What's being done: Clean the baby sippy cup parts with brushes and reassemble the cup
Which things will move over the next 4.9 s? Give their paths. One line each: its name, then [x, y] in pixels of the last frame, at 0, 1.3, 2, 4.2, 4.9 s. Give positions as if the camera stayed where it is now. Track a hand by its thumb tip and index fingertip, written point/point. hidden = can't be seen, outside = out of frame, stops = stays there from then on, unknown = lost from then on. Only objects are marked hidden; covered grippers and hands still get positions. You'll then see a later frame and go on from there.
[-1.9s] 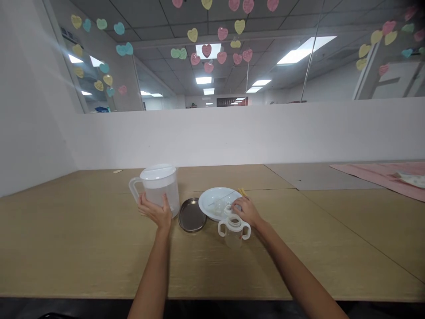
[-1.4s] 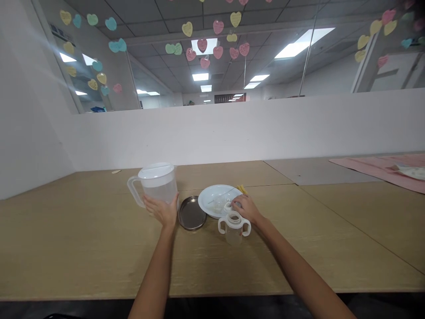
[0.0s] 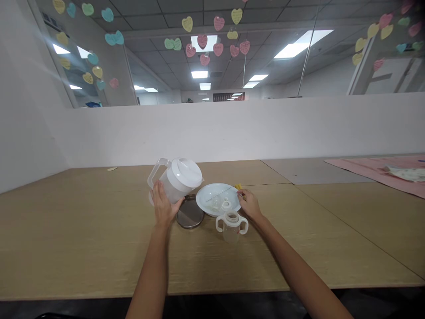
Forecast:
translucent plastic pitcher: [177, 182] [179, 182] [198, 187] [157, 185] [158, 188]
left hand: [184, 197]/[161, 181] [185, 198]/[164, 181] [194, 206]/[176, 185] [177, 190]/[140, 191] [224, 207]/[220, 211]
right hand: [240, 196]/[237, 194] [240, 196]/[236, 195] [240, 195]/[236, 195] [249, 198]/[248, 198] [244, 199]/[246, 203]

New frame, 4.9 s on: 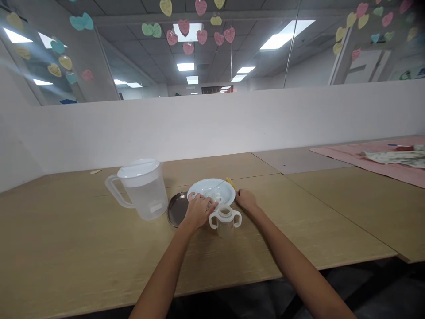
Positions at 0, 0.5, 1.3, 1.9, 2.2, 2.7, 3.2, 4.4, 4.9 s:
yellow sponge brush with green handle: [232, 184] [241, 171] [217, 186] [212, 185] [214, 186] [216, 186] [217, 185] [215, 187] [217, 196]
straw with white weighted ball: hidden [201, 197] [192, 192] [193, 192] [193, 191] [193, 194] [192, 187] [196, 192] [187, 188]
left hand: [216, 203]/[212, 207] [209, 194]/[205, 197] [199, 190]/[195, 187] [197, 187]/[200, 193] [197, 187]/[200, 196] [201, 191]/[198, 189] [195, 186]/[195, 184] [191, 186]/[192, 183] [182, 184]/[183, 182]
right hand: [236, 193]/[238, 197] [246, 181]/[245, 181] [231, 194]/[227, 191] [231, 193]/[222, 188] [230, 194]/[223, 189] [231, 194]/[225, 190] [231, 192]/[226, 189] [231, 192]/[225, 191] [233, 196]/[232, 200]

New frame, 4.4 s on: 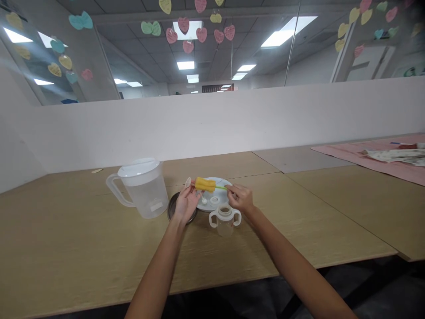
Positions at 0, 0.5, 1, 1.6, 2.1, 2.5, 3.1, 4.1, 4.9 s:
yellow sponge brush with green handle: [214, 186] [216, 195] [220, 178] [221, 187] [216, 187] [213, 186] [216, 185] [219, 186] [219, 188]
straw with white weighted ball: [195, 191] [187, 187] [176, 191] [177, 203] [177, 216] stops
left hand: [191, 184]/[192, 182] [182, 183]/[183, 181] [180, 189]/[179, 189] [185, 198]/[184, 200] [204, 197]/[206, 192] [203, 195]/[200, 181] [204, 194]/[200, 181] [208, 196]/[206, 183] [207, 196]/[205, 182]
right hand: [230, 191]/[225, 189] [232, 194]/[232, 198] [235, 187]/[231, 183] [237, 187]/[229, 184] [233, 187]/[226, 185] [230, 187]/[225, 185] [229, 186]/[227, 185] [231, 185]/[229, 186] [233, 187]/[230, 188]

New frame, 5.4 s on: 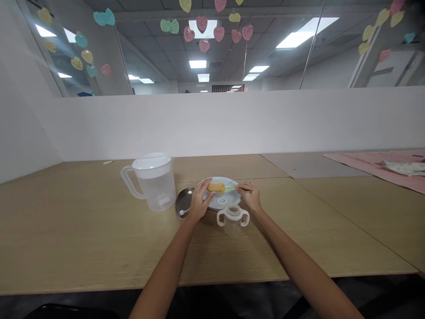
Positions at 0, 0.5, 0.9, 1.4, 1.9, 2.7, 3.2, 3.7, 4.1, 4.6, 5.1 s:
clear plastic cup cap: [214, 188] [217, 186] [217, 187] [211, 187] [218, 188] [207, 188] [207, 189] [211, 189] [213, 186] [187, 185] [189, 192]
left hand: [215, 192]/[213, 180] [215, 193]/[213, 180] [216, 193]/[214, 180] [214, 193]/[209, 181] [216, 194]/[213, 182] [211, 191]/[202, 175] [211, 195]/[204, 176] [215, 193]/[204, 178] [212, 193]/[205, 181] [190, 187]/[186, 178] [188, 195]/[188, 188]

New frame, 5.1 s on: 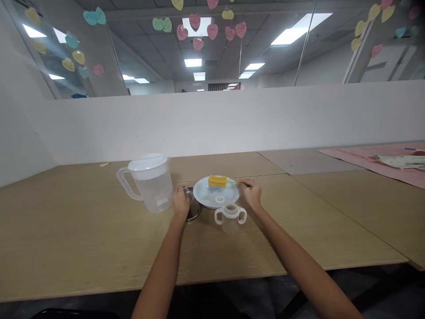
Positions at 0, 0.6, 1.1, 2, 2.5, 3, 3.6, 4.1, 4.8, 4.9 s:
clear silicone nipple: [210, 197] [209, 196] [207, 187] [204, 186] [203, 185] [204, 188] [208, 190] [209, 191] [206, 185] [204, 182]
left hand: [185, 195]/[185, 188] [211, 197]/[210, 201] [206, 192]/[208, 192] [205, 189]/[203, 186] [204, 189]/[202, 185] [205, 190]/[206, 186] [209, 194]/[210, 188] [210, 194]/[212, 188] [205, 189]/[204, 186] [203, 188]/[202, 185]

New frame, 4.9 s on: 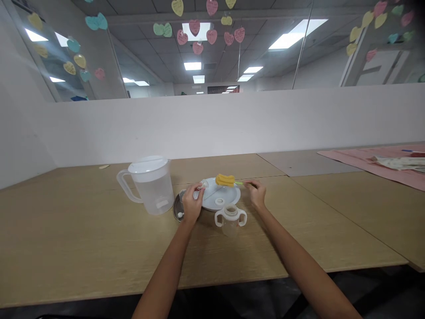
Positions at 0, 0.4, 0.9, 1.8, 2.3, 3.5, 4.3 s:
yellow sponge brush with green handle: [233, 182] [228, 181] [230, 179] [230, 189] [228, 197] [225, 186] [227, 187]
clear silicone nipple: [205, 184] [208, 188] [196, 195] [189, 201] [185, 204] stops
white screw collar ring: [219, 202] [219, 202] [219, 202] [219, 202] [218, 203] [210, 189] [213, 190]
left hand: [203, 190]/[202, 187] [206, 192]/[209, 191] [195, 195]/[202, 193] [183, 199]/[188, 199] [217, 202]/[218, 203] [212, 195]/[207, 185] [214, 196]/[210, 186]
right hand: [247, 184]/[243, 184] [241, 184]/[238, 183] [243, 183]/[240, 182] [243, 187]/[241, 189] [240, 189]/[239, 192] [237, 186]/[235, 187] [238, 187]/[236, 187]

